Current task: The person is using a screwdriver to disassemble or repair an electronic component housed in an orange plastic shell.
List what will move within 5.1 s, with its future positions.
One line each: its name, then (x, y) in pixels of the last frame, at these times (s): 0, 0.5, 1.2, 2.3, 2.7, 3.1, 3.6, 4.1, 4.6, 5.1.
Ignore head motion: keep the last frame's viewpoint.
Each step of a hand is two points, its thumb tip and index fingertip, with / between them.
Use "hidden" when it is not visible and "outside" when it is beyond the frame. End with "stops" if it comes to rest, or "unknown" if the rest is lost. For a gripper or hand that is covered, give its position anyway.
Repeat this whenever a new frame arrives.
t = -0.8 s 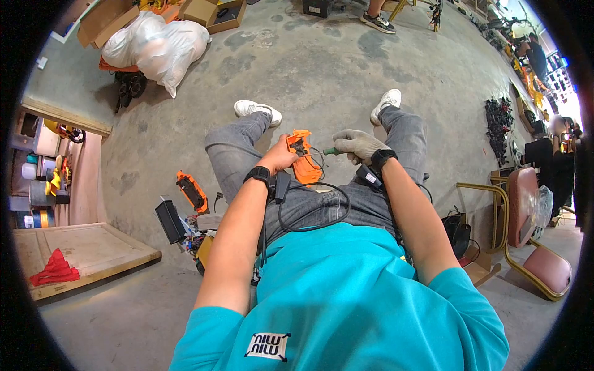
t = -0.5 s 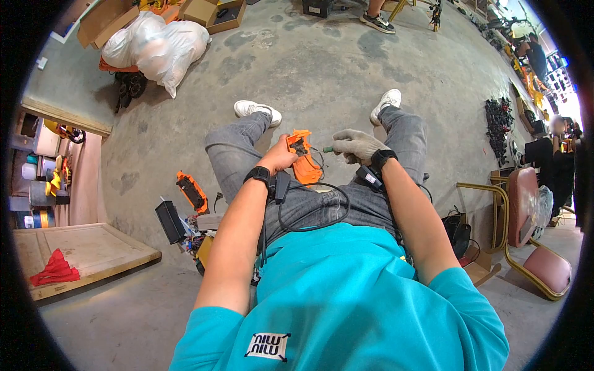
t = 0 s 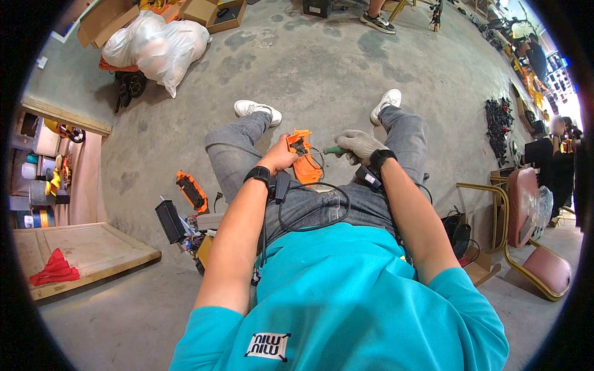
green-handled screwdriver: (329, 150) (328, 150) (327, 151) (329, 149) (329, 150) (329, 149) (336, 132) (316, 127) (301, 136) (300, 137)
right hand: (337, 139)/(335, 144) (336, 134)/(332, 140) (334, 141)/(332, 135) (337, 132)/(336, 141) (337, 139)/(334, 138) (334, 139)/(332, 141) (348, 117)/(341, 128) (322, 125)/(315, 129) (302, 150)/(301, 142) (303, 153)/(306, 146)

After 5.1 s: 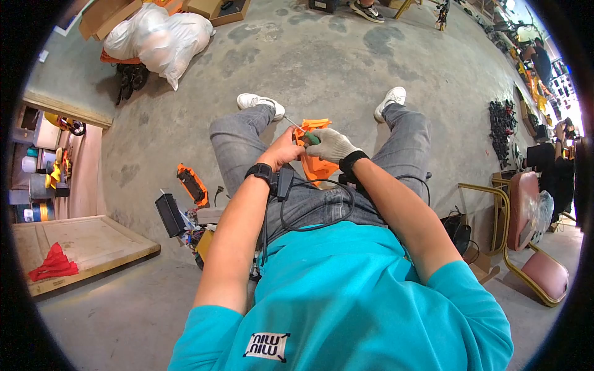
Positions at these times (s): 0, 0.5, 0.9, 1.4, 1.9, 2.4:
orange plastic shell: (316, 159) (307, 152) (308, 152) (315, 150) (316, 149) (310, 135)
green-handled screwdriver: (304, 133) (352, 126) (356, 124) (340, 124) (337, 128) (366, 119)
black electronic module with wires: (304, 139) (302, 139) (303, 138) (311, 135) (317, 136) (349, 114)
left hand: (305, 148)/(301, 127) (298, 146)/(290, 127) (295, 147)/(289, 125) (297, 144)/(294, 119) (302, 144)/(298, 117) (291, 139)/(285, 117)
right hand: (307, 148)/(310, 142) (344, 137)/(347, 139) (347, 135)/(349, 136) (331, 129)/(333, 135) (329, 138)/(331, 142) (349, 122)/(352, 126)

